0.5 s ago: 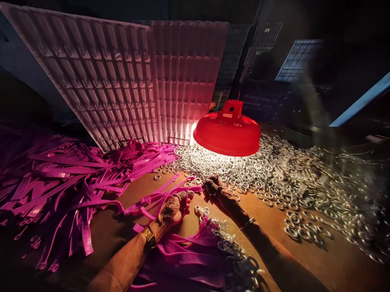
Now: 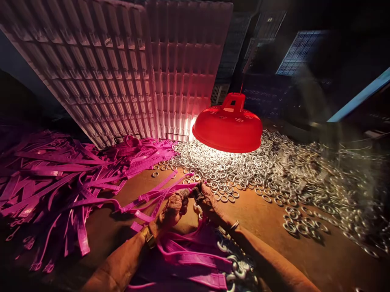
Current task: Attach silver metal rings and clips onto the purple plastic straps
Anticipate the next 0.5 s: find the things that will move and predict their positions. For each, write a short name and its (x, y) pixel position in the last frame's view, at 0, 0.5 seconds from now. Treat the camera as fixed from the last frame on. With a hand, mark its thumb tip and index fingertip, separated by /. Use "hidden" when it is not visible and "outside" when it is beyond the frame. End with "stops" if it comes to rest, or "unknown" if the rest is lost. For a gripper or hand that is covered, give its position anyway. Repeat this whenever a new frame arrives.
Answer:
left hand: (187, 193)/(189, 201) (195, 194)/(195, 199)

